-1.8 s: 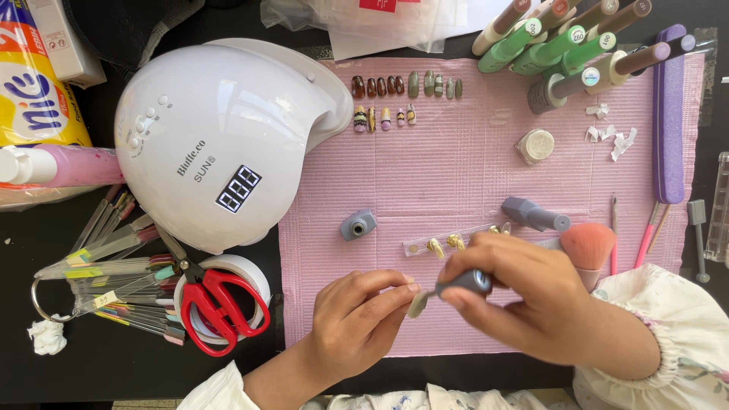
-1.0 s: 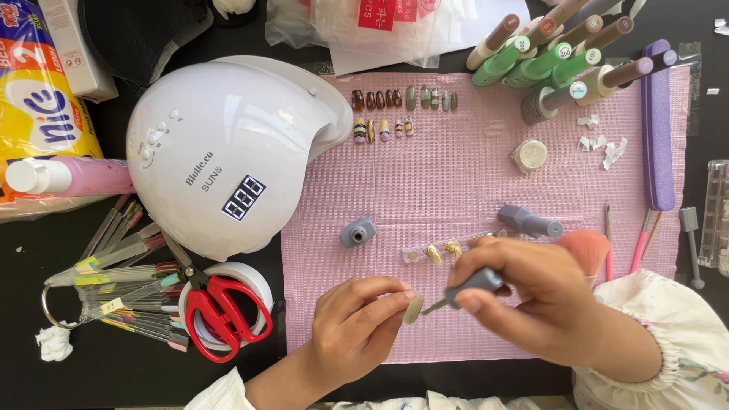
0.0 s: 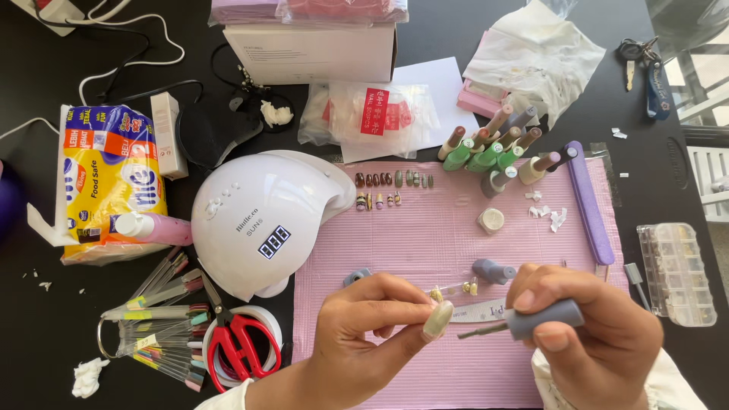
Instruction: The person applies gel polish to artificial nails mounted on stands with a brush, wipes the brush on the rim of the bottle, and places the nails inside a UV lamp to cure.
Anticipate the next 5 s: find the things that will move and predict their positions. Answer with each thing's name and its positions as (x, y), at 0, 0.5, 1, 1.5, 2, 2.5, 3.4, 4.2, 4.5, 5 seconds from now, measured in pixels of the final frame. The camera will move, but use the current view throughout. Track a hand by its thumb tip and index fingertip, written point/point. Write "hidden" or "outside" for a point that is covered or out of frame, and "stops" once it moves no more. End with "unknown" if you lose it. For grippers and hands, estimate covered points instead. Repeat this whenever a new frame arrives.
gray polish cap with brush: (538, 320) (511, 317) (502, 311) (519, 290) (496, 296) (505, 309) (492, 323) (495, 318) (498, 322) (499, 296)
green artificial nail on gold stand: (437, 319) (425, 310) (423, 313) (425, 313) (425, 313) (426, 312) (428, 311) (428, 314) (431, 314) (433, 318)
left hand: (443, 326)/(439, 320) (425, 317)/(425, 307) (424, 321)/(424, 311) (423, 319)/(424, 309) (425, 319)/(426, 310) (425, 317)/(426, 308) (424, 315)/(425, 306) (426, 315)/(426, 309) stops
right hand: (549, 333)/(526, 302) (518, 330)/(499, 301) (508, 323)/(493, 296) (526, 301)/(508, 276) (497, 308)/(478, 284) (509, 323)/(490, 296) (492, 339)/(479, 309) (496, 331)/(485, 305) (500, 335)/(489, 309) (496, 308)/(480, 285)

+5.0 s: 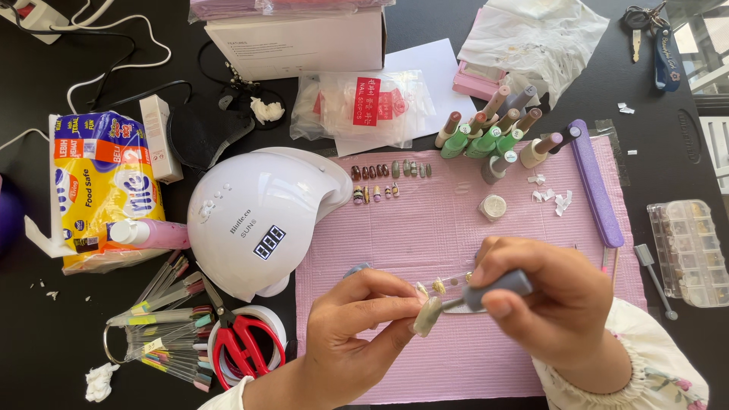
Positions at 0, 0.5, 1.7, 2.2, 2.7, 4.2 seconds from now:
gray polish cap with brush: (493, 290) (491, 314) (493, 299) (514, 278) (508, 277) (499, 304)
green artificial nail on gold stand: (427, 314) (433, 318) (446, 319) (445, 323) stops
left hand: (424, 316)/(422, 309) (428, 315)/(430, 307) (437, 316)/(440, 310) stops
right hand: (490, 304)/(474, 279) (487, 326)/(475, 304) (479, 305)/(480, 297) (504, 280)/(496, 271) (498, 283)/(489, 270) (494, 311)/(485, 297)

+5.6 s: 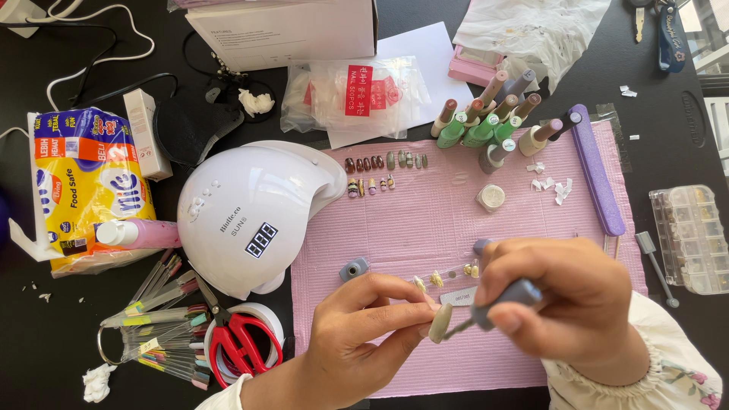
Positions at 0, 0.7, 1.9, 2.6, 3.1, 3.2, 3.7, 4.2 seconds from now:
gray polish cap with brush: (502, 304) (519, 281) (542, 253) (482, 300) (469, 314) (466, 316) (461, 317) (478, 298)
green artificial nail on gold stand: (440, 321) (435, 321) (420, 309) (420, 326) (414, 322) (414, 323) (417, 329) (421, 331)
left hand: (433, 317)/(434, 312) (434, 323)/(432, 314) (423, 309)/(418, 305) (418, 323)/(418, 315) (409, 318)/(411, 314) (410, 320)/(409, 314) (411, 323)/(412, 321) (413, 326)/(417, 320)
right hand: (494, 316)/(484, 298) (515, 286)/(499, 270) (569, 260)/(541, 261) (497, 305)/(477, 299) (467, 327)/(468, 312) (461, 329)/(462, 317) (455, 329)/(457, 318) (470, 305)/(476, 295)

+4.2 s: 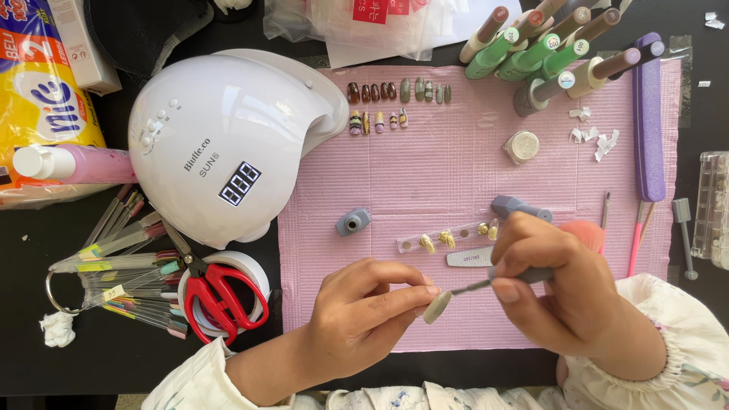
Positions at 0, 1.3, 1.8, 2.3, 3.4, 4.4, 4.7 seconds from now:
gray polish cap with brush: (514, 274) (494, 299) (518, 284) (490, 319) (491, 289) (474, 312) (495, 308)
left hand: (426, 297)/(433, 293) (420, 299)/(439, 298) (427, 303)/(432, 296) (425, 301)/(429, 299) (425, 305)/(428, 300) (426, 309)/(420, 309) (428, 305)/(419, 308)
right hand: (502, 282)/(512, 271) (475, 305)/(484, 303) (506, 294)/(510, 282) (481, 331)/(479, 320) (475, 300)/(483, 293) (469, 330)/(468, 318) (489, 320)/(492, 309)

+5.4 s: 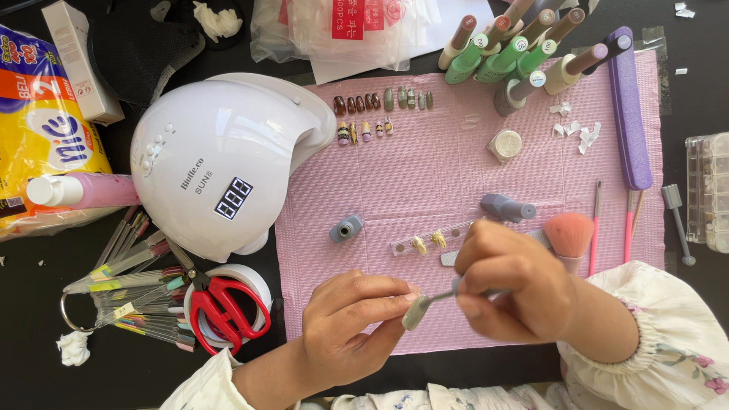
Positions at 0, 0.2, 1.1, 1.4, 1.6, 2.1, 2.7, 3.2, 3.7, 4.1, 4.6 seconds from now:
gray polish cap with brush: (474, 286) (499, 275) (486, 310) (500, 289) (475, 307) (463, 322) (470, 322) (496, 295) (488, 309) (492, 302) (501, 295)
green artificial nail on gold stand: (415, 311) (414, 310) (425, 320) (427, 322) stops
left hand: (419, 307)/(410, 304) (416, 306)/(409, 304) (409, 305)/(422, 304) (408, 308)/(422, 304) (399, 309)/(425, 304) (399, 310)/(424, 304) (408, 312)/(428, 305) (416, 312)/(427, 308) stops
right hand: (464, 301)/(468, 288) (483, 288)/(489, 275) (478, 326)/(482, 313) (487, 300)/(493, 289) (461, 317)/(471, 305) (449, 328)/(457, 321) (457, 326)/(464, 319) (481, 301)/(489, 293) (475, 318)/(481, 306) (478, 309)/(485, 301) (487, 301)/(494, 291)

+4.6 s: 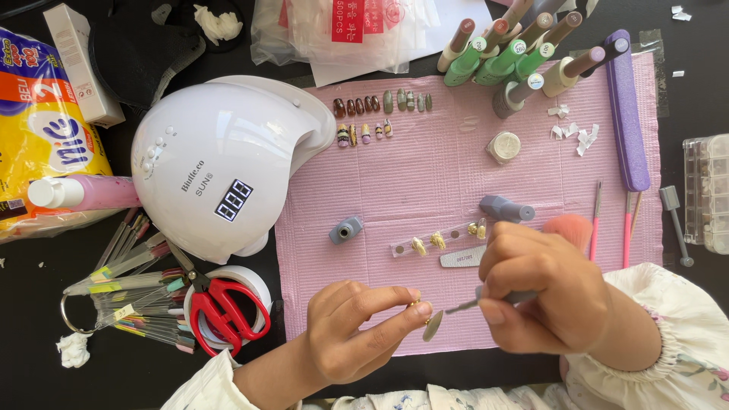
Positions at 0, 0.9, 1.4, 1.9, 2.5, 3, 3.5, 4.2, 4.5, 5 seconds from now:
gray polish cap with brush: (500, 295) (520, 273) (464, 319) (491, 294) (474, 296) (476, 242) (351, 236) (337, 238) stops
green artificial nail on gold stand: (432, 323) (390, 291) (400, 302) (398, 303) (399, 302) (355, 299) (296, 290) (290, 301) (295, 305) (316, 317)
left hand: (419, 311)/(426, 306) (396, 296)/(395, 295) (402, 308)/(403, 305) (404, 310)/(400, 305) (403, 308)/(401, 303) (359, 298)/(354, 294) (293, 290)/(287, 287) (289, 299)/(282, 297) (298, 301)/(291, 300) (307, 322)/(304, 309)
right hand: (486, 301)/(494, 291) (508, 284)/(514, 257) (453, 332)/(453, 312) (477, 304)/(480, 285) (464, 308)/(463, 290) (457, 252)/(469, 229) (349, 246)/(350, 229) (340, 243)/(334, 230) (347, 251)/(332, 203) (338, 324)/(321, 316)

